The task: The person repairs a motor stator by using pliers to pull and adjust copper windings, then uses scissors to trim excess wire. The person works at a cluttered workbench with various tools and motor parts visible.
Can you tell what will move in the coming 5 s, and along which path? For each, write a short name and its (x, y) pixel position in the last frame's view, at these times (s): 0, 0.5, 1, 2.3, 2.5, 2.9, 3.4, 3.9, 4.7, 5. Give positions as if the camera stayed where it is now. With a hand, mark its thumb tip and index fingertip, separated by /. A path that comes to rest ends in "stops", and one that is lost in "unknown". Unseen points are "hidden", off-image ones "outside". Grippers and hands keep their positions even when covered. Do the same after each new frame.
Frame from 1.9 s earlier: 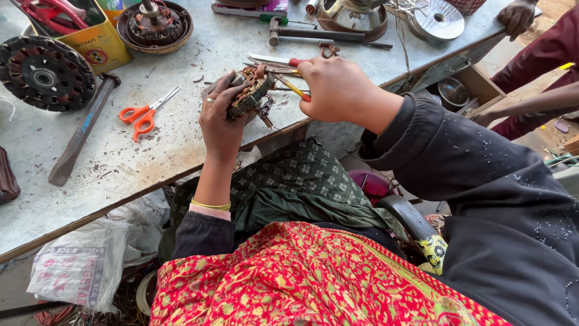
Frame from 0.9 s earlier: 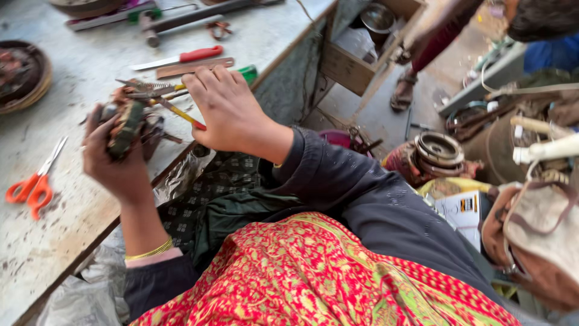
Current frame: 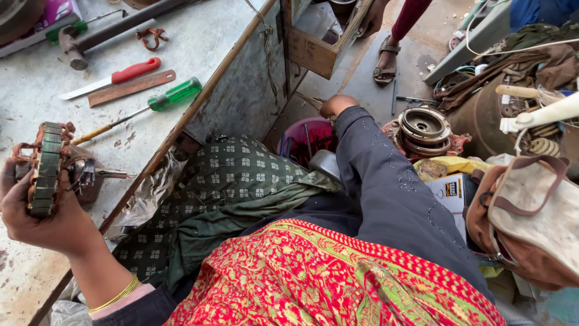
motor stator with copper windings: (48, 169) (35, 164) (38, 162) (41, 164) (37, 163) stops
pliers with yellow and red handles: (317, 102) (318, 90) (314, 91) (314, 69) (314, 90) (316, 96) stops
left hand: (68, 172)/(34, 179) (57, 165)/(24, 172) (59, 161)/(24, 170) (60, 163)/(26, 175) (58, 162)/(23, 173) (58, 159)/(22, 170) stops
right hand: (327, 114)/(334, 111) (327, 99)/(335, 90) (324, 99)/(332, 92) (314, 89)/(328, 75) (315, 99)/(325, 87) (323, 109)/(332, 95) (323, 109)/(332, 94) (323, 111)/(331, 97) stops

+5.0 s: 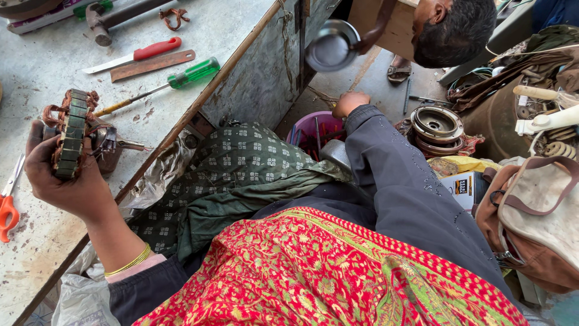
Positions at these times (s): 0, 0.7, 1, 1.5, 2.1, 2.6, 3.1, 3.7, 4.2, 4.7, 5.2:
pliers with yellow and red handles: (329, 100) (327, 87) (328, 80) (329, 87) (329, 95) stops
left hand: (89, 134)/(55, 143) (86, 136)/(55, 142) (85, 148)/(70, 146) (84, 148)/(68, 146) (88, 147)/(60, 144) (90, 137)/(54, 136) (88, 133)/(58, 139) (90, 140)/(56, 142) (93, 138)/(57, 143) (86, 131)/(58, 140) (84, 130)/(56, 137)
right hand: (336, 114)/(345, 101) (331, 100)/(339, 85) (333, 92)/(340, 77) (332, 100)/(341, 85) (333, 109)/(344, 94) stops

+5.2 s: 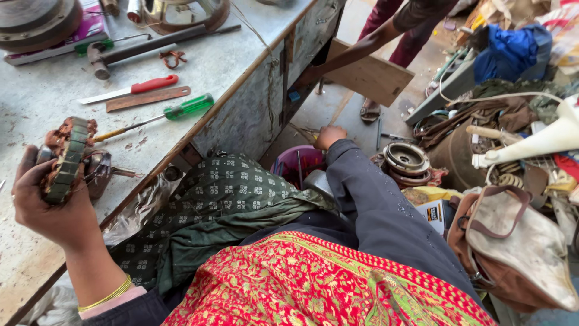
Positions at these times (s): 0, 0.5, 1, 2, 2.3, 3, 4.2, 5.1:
motor stator with copper windings: (69, 159) (76, 156) (75, 156) (83, 147) (78, 146) (80, 153) (83, 159) (85, 154)
pliers with yellow and red handles: (311, 135) (310, 138) (310, 136) (287, 138) (258, 127) (135, 118) (130, 132) (118, 150)
left hand: (80, 161)/(51, 168) (82, 160)/(58, 161) (81, 158)/(61, 164) (92, 153)/(68, 149) (87, 156)/(59, 149) (102, 162)/(61, 152) (96, 169)/(66, 156) (100, 169)/(66, 154)
right hand: (316, 146)/(324, 135) (315, 149)/(321, 138) (315, 146)/(321, 133) (290, 149)/(293, 136) (267, 146)/(264, 118) (170, 133)/(124, 89) (161, 146)/(156, 148) (144, 172)/(112, 171)

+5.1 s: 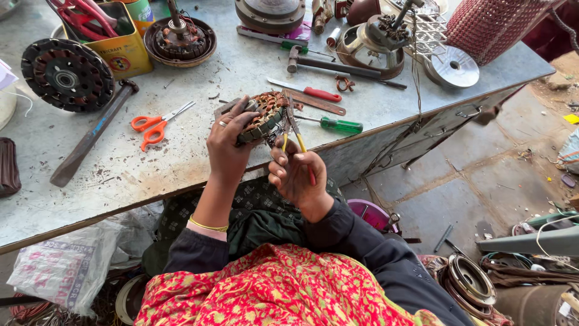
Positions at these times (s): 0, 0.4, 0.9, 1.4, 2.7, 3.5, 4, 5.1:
motor stator with copper windings: (262, 118) (264, 116) (264, 119) (262, 112) (262, 112) (261, 111) (267, 107) (266, 107)
pliers with yellow and red handles: (292, 129) (295, 128) (297, 124) (294, 114) (298, 109) (290, 103) (289, 110) (295, 115)
left hand: (261, 133)/(255, 112) (257, 128)/(258, 112) (256, 127)/(258, 112) (257, 127)/(251, 109) (265, 128)/(250, 109) (258, 123)/(254, 101) (264, 122)/(258, 98) (265, 132)/(256, 96)
right hand: (298, 155)/(278, 141) (306, 149)/(284, 136) (299, 156)/(294, 134) (306, 149)/(288, 138) (314, 134)/(315, 105) (306, 124)/(298, 107) (290, 145)/(281, 134) (290, 136)/(305, 120)

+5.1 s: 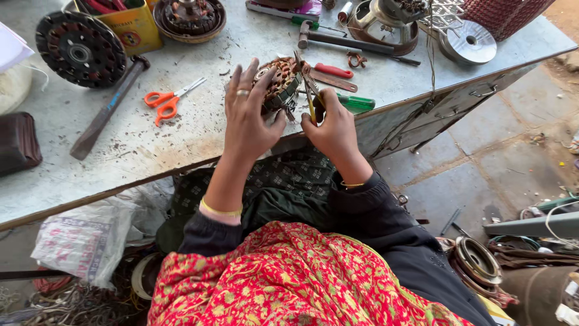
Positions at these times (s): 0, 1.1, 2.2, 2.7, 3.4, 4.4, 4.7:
pliers with yellow and red handles: (309, 93) (309, 98) (310, 96) (313, 97) (318, 92) (367, 67) (377, 54)
small clump of copper wire: hidden hidden hidden hidden (302, 63) (354, 57) (357, 57)
left hand: (280, 110)/(272, 72) (289, 112)/(297, 108) (280, 126)/(280, 110) (274, 120)/(268, 68) (276, 100)/(279, 73) (274, 97)/(272, 69) (275, 105)/(271, 74)
right hand: (304, 115)/(319, 99) (346, 100)/(304, 117) (335, 102)/(314, 114) (330, 111)/(291, 118) (333, 111)/(336, 100) (381, 82)/(385, 66) (401, 66)/(401, 50)

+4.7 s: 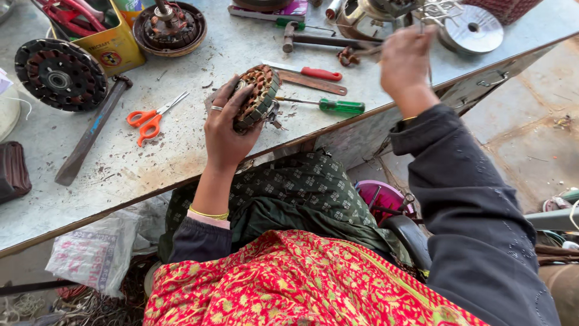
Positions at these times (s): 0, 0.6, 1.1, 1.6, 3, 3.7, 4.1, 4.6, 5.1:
motor stator with copper windings: (256, 97) (246, 105) (252, 106) (253, 110) (255, 114) (252, 114) stops
pliers with yellow and red handles: (373, 51) (324, 99) (312, 101) (309, 98) (319, 104) (316, 102) (307, 105) (306, 115) (311, 109)
left hand: (260, 116)/(250, 86) (240, 119)/(232, 98) (265, 131)/(250, 92) (251, 128)/(252, 105) (254, 134)/(251, 109) (255, 134)/(250, 109) (256, 131)/(249, 110) (255, 128)/(248, 109) (255, 126)/(248, 109)
right hand: (399, 62)/(399, 44) (339, 119)/(334, 80) (333, 121)/(324, 86) (337, 115)/(324, 82) (348, 120)/(339, 82) (340, 120)/(329, 84) (335, 122)/(334, 92) (324, 136)/(336, 116) (332, 129)/(335, 107)

